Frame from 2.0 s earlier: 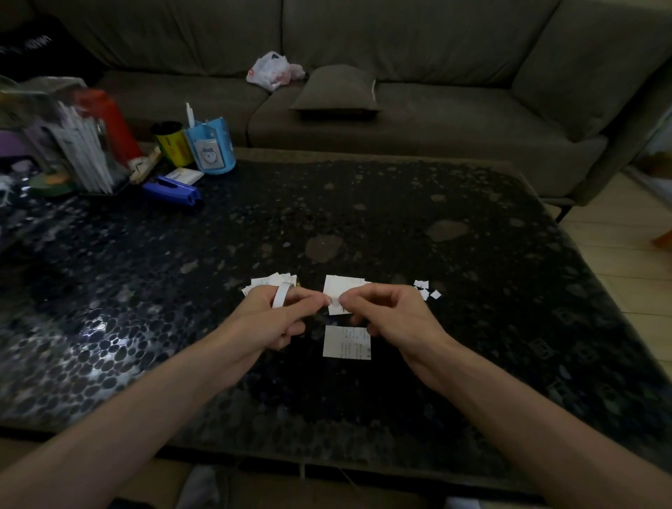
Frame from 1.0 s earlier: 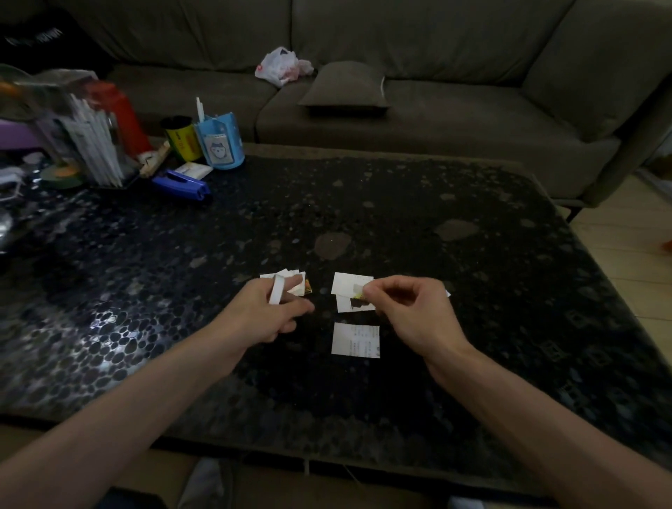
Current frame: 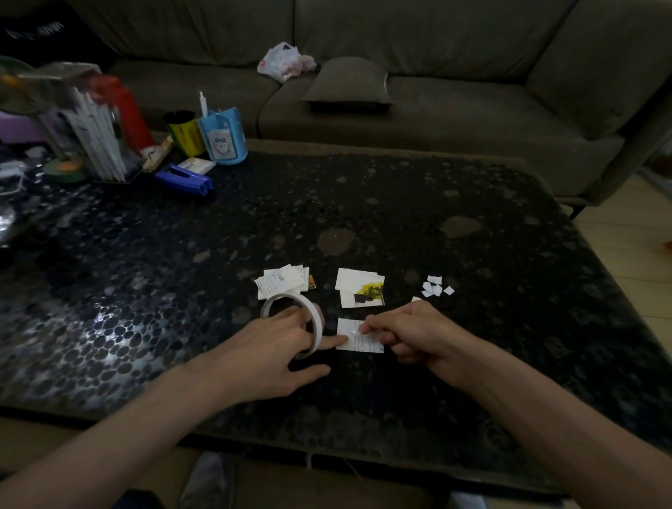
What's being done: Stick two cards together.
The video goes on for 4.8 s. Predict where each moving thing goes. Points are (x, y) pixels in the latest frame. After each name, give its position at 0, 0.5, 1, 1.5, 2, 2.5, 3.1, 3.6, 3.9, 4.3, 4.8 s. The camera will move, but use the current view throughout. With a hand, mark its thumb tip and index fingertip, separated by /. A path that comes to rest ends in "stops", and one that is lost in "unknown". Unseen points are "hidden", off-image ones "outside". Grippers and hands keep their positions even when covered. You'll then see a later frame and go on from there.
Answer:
white tape roll: (293, 323) (296, 322) (306, 324) (305, 325) (304, 326) (302, 326) (295, 326) (286, 305) (287, 288) (296, 285) (307, 303)
white card with yellow picture: (360, 283) (360, 283) (360, 283) (360, 283) (360, 283) (360, 283) (359, 283) (356, 282) (349, 290) (347, 302) (370, 324)
left hand: (334, 362)/(356, 324) (335, 365)/(358, 325) (338, 361)/(363, 330) (343, 366)/(366, 326) (351, 374)/(364, 325) (344, 370)/(365, 326) (337, 359)/(356, 323) (325, 331)/(340, 300) (323, 290)/(322, 300) (331, 295)/(328, 293) (327, 322)/(330, 328)
right hand: (368, 320)/(361, 333) (367, 332)/(367, 339) (370, 327)/(366, 338) (379, 319)/(379, 320) (357, 327)/(373, 320) (366, 329)/(376, 315) (373, 294)/(378, 272) (370, 296)/(365, 280) (369, 302)/(367, 291) (368, 308)/(355, 278) (377, 311)/(380, 307)

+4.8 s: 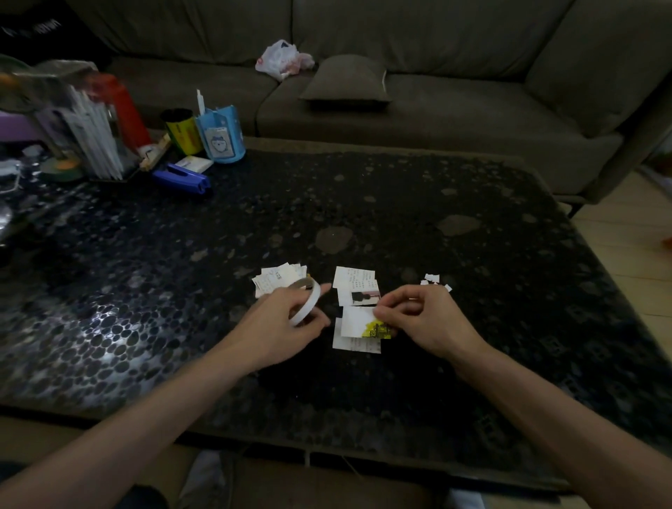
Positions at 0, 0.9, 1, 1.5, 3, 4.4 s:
white tape roll: (303, 301) (291, 319) (291, 321) (299, 326) (313, 300) (315, 279)
white card with yellow picture: (366, 322) (357, 335) (357, 335) (356, 335) (357, 334) (354, 280)
left hand: (324, 320)/(326, 326) (315, 346)/(334, 323) (315, 346)/(334, 327) (318, 347)/(331, 337) (346, 334)/(346, 308) (349, 281)/(343, 296)
right hand: (374, 309)/(377, 305) (363, 321)/(369, 315) (363, 321)/(369, 316) (363, 322)/(368, 315) (360, 337)/(370, 308) (357, 280)/(356, 277)

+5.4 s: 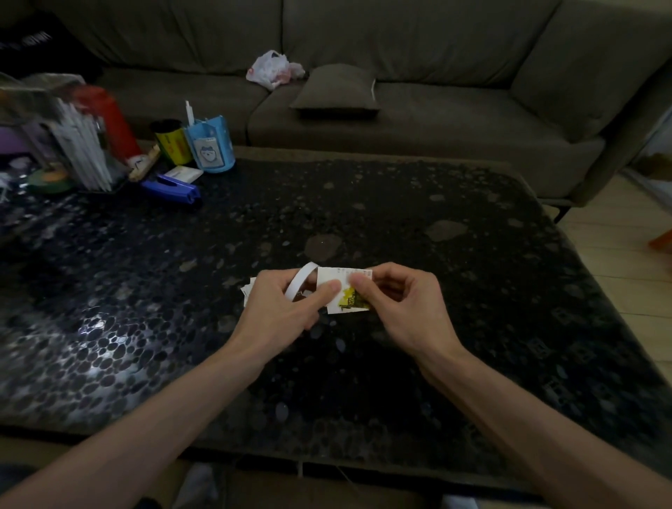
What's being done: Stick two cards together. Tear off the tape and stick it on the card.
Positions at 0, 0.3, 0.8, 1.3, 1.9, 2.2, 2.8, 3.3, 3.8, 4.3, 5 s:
white tape roll: (301, 281) (304, 283) (291, 279) (225, 289) (265, 275) (298, 263) (347, 260) (342, 261) (350, 261) (346, 269) (351, 265)
white card with yellow picture: (344, 288) (346, 290) (331, 283) (299, 281) (288, 282) (282, 283) (267, 285) stops
left hand: (335, 281)/(338, 288) (336, 280)/(341, 287) (325, 277)/(328, 277) (241, 291)/(261, 297) (272, 293)/(292, 301) (309, 277)/(320, 294) (353, 286)/(372, 282) (351, 282)/(368, 284) (345, 285)/(366, 288) (357, 295)/(378, 276) (351, 278)/(367, 291)
right hand: (353, 277)/(351, 277) (348, 279)/(345, 280) (345, 286)/(345, 286) (315, 272)/(316, 267) (274, 282)/(273, 255) (315, 275)/(314, 257) (361, 277)/(371, 241) (366, 278)/(365, 259) (356, 286)/(368, 230) (371, 270)/(370, 248) (360, 277)/(368, 246)

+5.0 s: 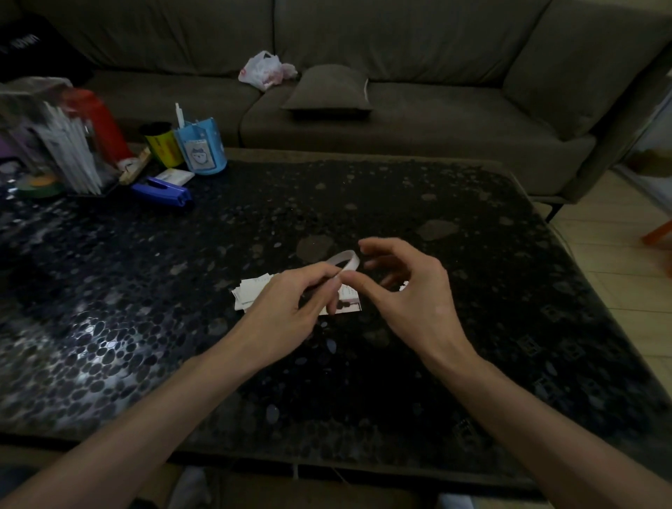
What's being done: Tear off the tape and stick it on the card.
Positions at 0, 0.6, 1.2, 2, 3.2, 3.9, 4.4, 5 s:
white tape roll: (339, 267) (332, 270) (323, 275) (324, 281) (337, 312) (312, 294) (268, 257) (271, 257)
small piece of tape: hidden hidden hidden hidden (343, 246) (341, 242) (325, 238) (326, 241)
left hand: (339, 279)/(354, 293) (336, 284)/(353, 282) (329, 273)/(344, 277) (330, 277)/(343, 288) (336, 265)/(361, 290) (327, 256)/(339, 273) (324, 252)/(324, 245) (322, 249)/(325, 245)
right hand: (348, 278)/(356, 247) (347, 279)/(351, 271) (341, 284)/(339, 259) (336, 283)/(337, 278) (346, 271)/(343, 245) (345, 273)/(341, 243) (345, 285)/(330, 238) (347, 286)/(331, 240)

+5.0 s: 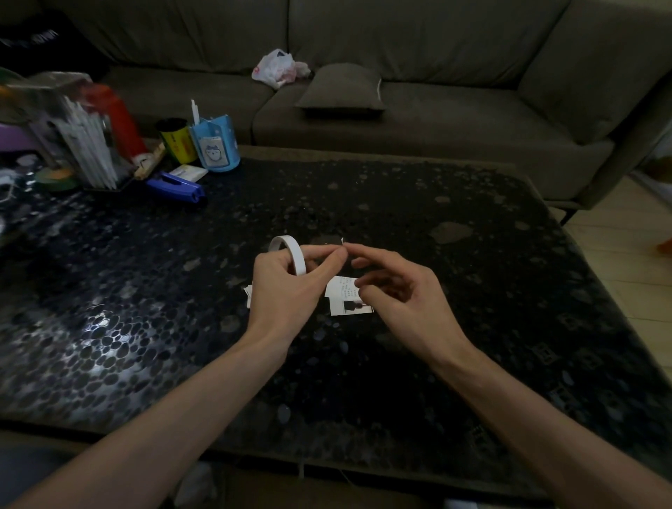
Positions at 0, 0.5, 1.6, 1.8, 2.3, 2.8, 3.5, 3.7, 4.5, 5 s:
small piece of tape: (342, 241) (342, 242) (343, 244) (343, 245) (342, 243) (342, 249) (359, 264) (364, 263) (352, 252) (350, 246)
left hand: (338, 250)/(342, 246) (335, 252)/(339, 248) (336, 251)/(340, 248) (336, 252)/(340, 251) (336, 253)/(340, 249) (335, 258)/(338, 259) (337, 252)/(337, 252) (336, 249)/(341, 249) (349, 258)/(350, 254) (347, 256)/(348, 250)
right hand: (362, 287)/(347, 240) (361, 288)/(345, 242) (363, 288)/(345, 243) (363, 288)/(345, 244) (364, 287)/(345, 244) (362, 286)/(343, 247) (363, 270)/(362, 264) (375, 264)/(368, 259) (368, 271)/(356, 254) (366, 277)/(352, 248)

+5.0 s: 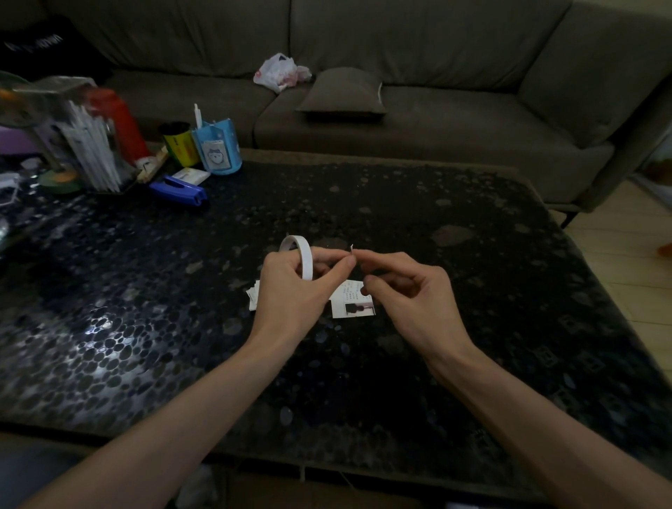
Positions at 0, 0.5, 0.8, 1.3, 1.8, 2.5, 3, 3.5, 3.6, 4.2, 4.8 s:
small piece of tape: (352, 249) (351, 249) (350, 248) (351, 248) (350, 247) (346, 253) (351, 253) (364, 270) (362, 261) (356, 263) (354, 257)
left hand: (349, 259)/(351, 253) (345, 258)/(349, 254) (346, 257)/(347, 253) (343, 257)/(346, 252) (345, 258)/(346, 253) (342, 262)/(345, 261) (346, 258)/(350, 259) (338, 250)/(348, 259) (339, 251)/(349, 260) (344, 251)/(353, 260) (354, 264)/(354, 262)
right hand: (368, 280)/(355, 251) (368, 283)/(352, 251) (368, 283)/(352, 251) (368, 284)/(352, 249) (367, 285)/(352, 250) (364, 286)/(347, 254) (363, 273)/(355, 254) (369, 274)/(366, 266) (368, 270)/(366, 263) (363, 271)/(362, 264) (369, 272)/(358, 259)

